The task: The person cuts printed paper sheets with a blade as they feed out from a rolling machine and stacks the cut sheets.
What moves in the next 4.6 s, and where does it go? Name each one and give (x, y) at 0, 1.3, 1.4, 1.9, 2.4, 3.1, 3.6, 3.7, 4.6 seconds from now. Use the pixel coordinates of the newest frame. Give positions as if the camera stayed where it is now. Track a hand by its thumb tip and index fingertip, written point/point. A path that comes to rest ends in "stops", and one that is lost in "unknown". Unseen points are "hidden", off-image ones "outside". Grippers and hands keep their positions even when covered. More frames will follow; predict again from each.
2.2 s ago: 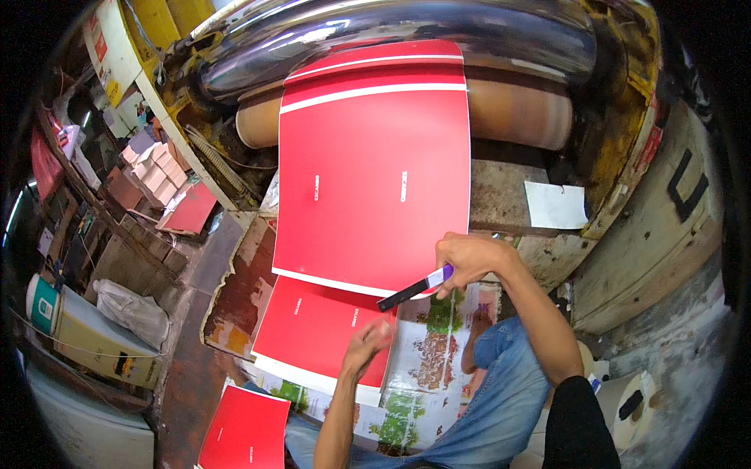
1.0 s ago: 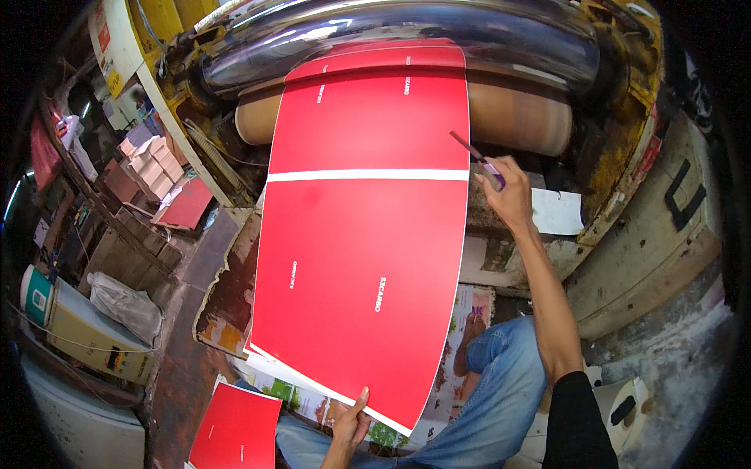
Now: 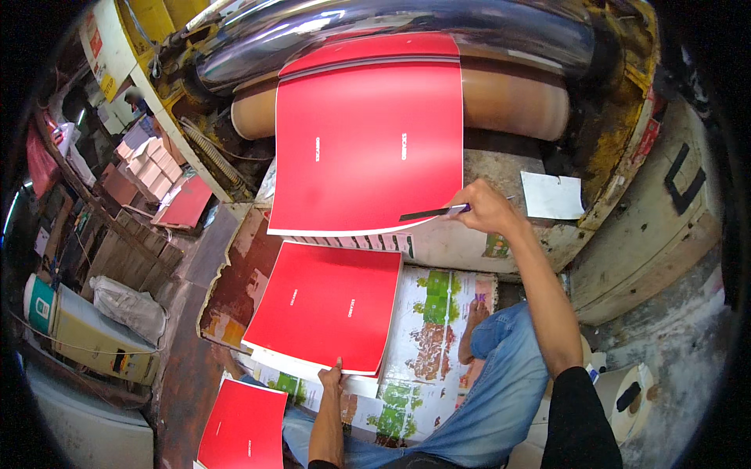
purple-handled blade: (453, 211) (476, 187) (512, 150) (486, 182) (472, 234) (456, 220) (444, 259) (435, 278) (484, 171)
red printed sheet: (327, 305) (304, 348) (304, 348) (304, 348) (304, 348) (304, 348) hidden hidden hidden
red printed sheet: (366, 149) (360, 228) (363, 230) (352, 272) (344, 312) (335, 349) (325, 315) (321, 328) (321, 328)
red printed sheet: hidden (388, 83) (388, 83) (388, 83) (388, 83) (375, 150) (372, 190) (365, 201) (355, 277)
left hand: (338, 353)/(337, 361) (374, 330)/(373, 319) (376, 339)/(372, 327) (362, 379)/(357, 362) (353, 413)/(349, 400) (345, 410)/(343, 399) (324, 361)/(322, 362) (335, 350)/(318, 351) (377, 389)/(370, 372)
right hand: (451, 217)/(446, 206) (463, 172)/(455, 172) (510, 139)/(507, 136) (482, 175)/(476, 175) (466, 235)/(462, 234) (464, 224)/(448, 212) (444, 265)/(439, 260) (434, 288)/(435, 283) (480, 169)/(477, 172)

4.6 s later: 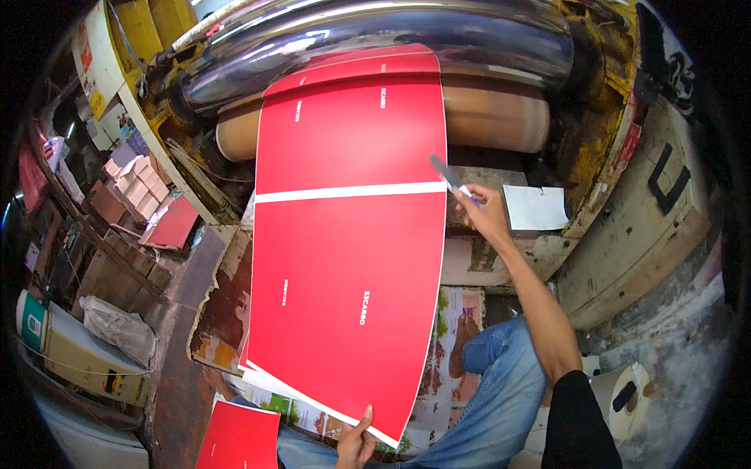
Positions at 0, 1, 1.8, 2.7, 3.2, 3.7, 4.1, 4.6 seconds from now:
purple-handled blade: (462, 191) (443, 242) (429, 319) (460, 194) (455, 191) (445, 229) (417, 264) (447, 317)
red printed sheet: (338, 303) (312, 339) (291, 355) (291, 355) (291, 355) (291, 355) hidden hidden
red printed sheet: (350, 134) (349, 167) (328, 219) (336, 283) (331, 325) (307, 356) (306, 330) (323, 278)
red printed sheet: hidden hidden (319, 119) (319, 119) (336, 145) (345, 167) (341, 183) (342, 218)
left hand: (367, 411)/(359, 394) (334, 396)/(330, 396) (351, 346)/(384, 317) (374, 391)/(365, 374) (351, 440)/(346, 425) (327, 421)/(321, 411) (330, 379)/(332, 383) (389, 323)/(383, 309)
right hand: (457, 190)/(455, 192) (426, 260)/(438, 268) (419, 346)/(431, 341) (458, 188)/(456, 187) (430, 199)/(439, 202) (424, 244)/(439, 252) (402, 289)/(428, 292) (450, 340)/(452, 339)

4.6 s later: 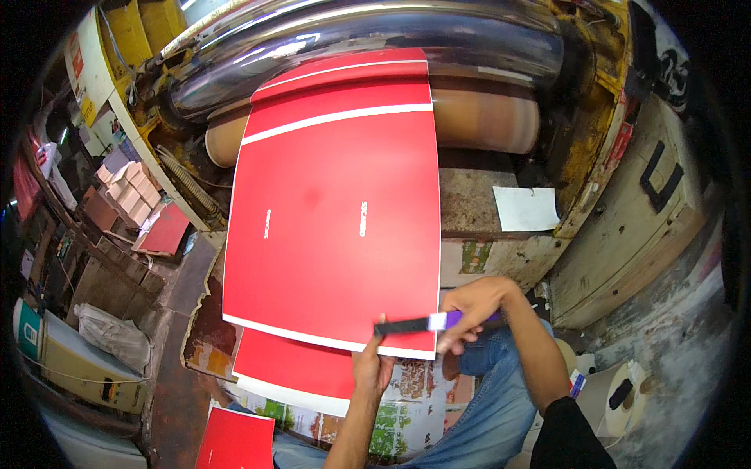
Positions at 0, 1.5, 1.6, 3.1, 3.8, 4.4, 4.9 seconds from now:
purple-handled blade: (437, 321) (429, 209) (429, 210) (468, 160) (462, 166) (424, 217) (437, 253)
red printed sheet: (326, 225) (301, 367) (299, 366) (284, 374) (284, 374) (284, 374) hidden
red printed sheet: (338, 100) (327, 157) (327, 159) (325, 249) (327, 306) (297, 374) (303, 337)
red printed sheet: hidden hidden hidden (336, 111) (333, 136) (304, 173) (294, 203)
left hand: (379, 328)/(373, 313) (324, 441)/(316, 430) (324, 436)/(316, 426) (365, 346)/(360, 335) (358, 407)/(349, 392) (329, 436)/(325, 427) (357, 379)/(311, 388)
right hand: (440, 344)/(442, 343) (413, 227)/(421, 230) (414, 229)/(422, 233) (466, 156)/(462, 151) (426, 171)/(434, 181) (412, 236)/(424, 235) (420, 278)/(428, 264)

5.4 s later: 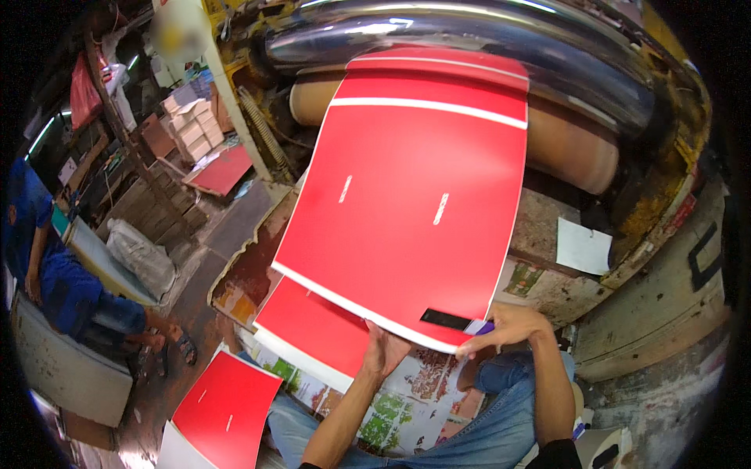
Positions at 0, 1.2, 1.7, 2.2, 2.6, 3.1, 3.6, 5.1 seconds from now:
purple-handled blade: (474, 327) (519, 213) (511, 240) (496, 268) (494, 307) (540, 207) (529, 200) (497, 258)
red printed sheet: (399, 205) (356, 292) (335, 322) (350, 301) (334, 327) (334, 327) hidden hidden
red printed sheet: (432, 91) (420, 127) (412, 141) (430, 164) (401, 184) (425, 221) (401, 262) (340, 305)
red printed sheet: hidden hidden hidden hidden (457, 101) (457, 101) (457, 101) (412, 178)
left hand: (390, 323)/(404, 307) (363, 395)/(354, 383) (342, 374)/(338, 371) (385, 371)/(335, 353) (421, 343)/(415, 314) (411, 331)/(408, 321) (383, 376)/(377, 360) (349, 358)/(344, 363)
right hand: (466, 355)/(462, 346) (524, 210)/(515, 194) (517, 243)/(503, 227) (491, 273)/(487, 264) (486, 317)/(484, 305) (539, 209)/(532, 202) (526, 197)/(521, 197) (483, 266)/(491, 266)

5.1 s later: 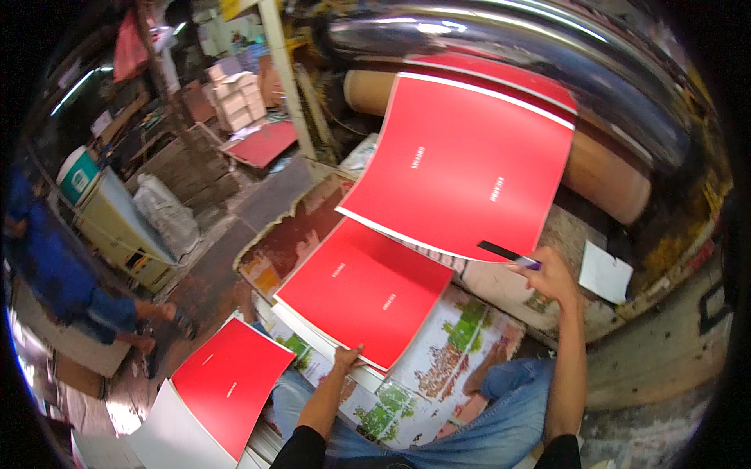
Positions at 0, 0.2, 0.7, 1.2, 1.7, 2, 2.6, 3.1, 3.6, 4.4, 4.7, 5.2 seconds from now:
purple-handled blade: (523, 261) (512, 285) (496, 307) (560, 218) (548, 241) (543, 249) (524, 260) (515, 280) (467, 331) (561, 219) (545, 238) (515, 257)
red printed sheet: (361, 287) (371, 296) (364, 306) (364, 306) (364, 306) (364, 306) (364, 306) hidden hidden hidden hidden hidden
red printed sheet: (460, 170) (465, 187) (435, 213) (419, 245) (400, 276) (385, 294) (348, 306) (362, 296) (334, 316) stops
red printed sheet: hidden (503, 109) (503, 109) (503, 109) (503, 109) (468, 143) (459, 157) (449, 190) (464, 211) (406, 276) (378, 299) (351, 296)
red printed sheet: hidden hidden hidden hidden hidden hidden hidden (490, 100) (490, 100) (490, 100) (470, 142) (463, 157)
left hand: (359, 343)/(352, 347) (383, 362)/(369, 350) (432, 320)/(428, 309) (408, 351)/(407, 339) (383, 386)/(380, 371) (366, 401)/(362, 387) (341, 369)/(335, 358) (404, 365)/(365, 341) (396, 316)/(415, 313) (374, 380)/(369, 365) (363, 399)/(356, 388) (342, 347)/(339, 347)
right hand: (510, 268)/(516, 269) (506, 299)/(514, 296) (506, 313)/(504, 312) (563, 210)/(557, 210) (548, 240)/(543, 241) (548, 246)/(546, 220) (530, 263)/(517, 252) (512, 293)/(516, 286) (475, 345)/(485, 339) (557, 228)/(561, 212) (548, 239)/(540, 217) (527, 263)/(514, 248)

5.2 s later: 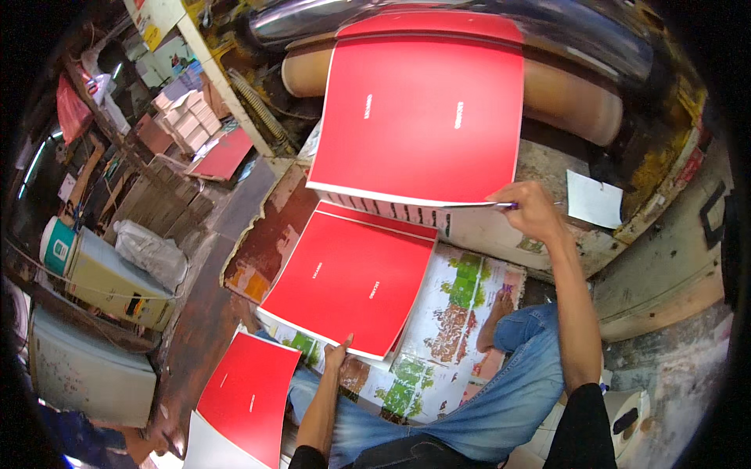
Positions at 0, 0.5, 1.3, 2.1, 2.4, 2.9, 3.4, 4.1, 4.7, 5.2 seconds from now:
purple-handled blade: (499, 206) (469, 257) (552, 137) (512, 162) (507, 173) (506, 205) (481, 253) (478, 345) (479, 376) (522, 265)
red printed sheet: (417, 115) (440, 138) (407, 195) (379, 255) (349, 289) (359, 272) (343, 284) (249, 338) hidden hidden
red printed sheet: hidden (462, 45) (462, 45) (457, 73) (447, 90) (420, 118) (384, 150) (324, 237) (296, 302) (332, 329)
left hand: (352, 333)/(350, 335) (382, 325)/(380, 322) (412, 314)/(414, 309) (383, 382)/(380, 369) (357, 380)/(352, 369) (367, 327)/(363, 337) (393, 351)/(361, 323) (232, 386)/(176, 376) (370, 359)/(372, 344) (342, 400)/(338, 382)
right hand: (514, 210)/(495, 197) (480, 270)/(494, 258) (552, 127)/(547, 129) (527, 161)/(511, 145) (511, 175)/(494, 159) (502, 210)/(502, 201) (479, 264)/(472, 247) (479, 348)/(469, 337) (482, 380)/(482, 384) (519, 254)/(517, 247)

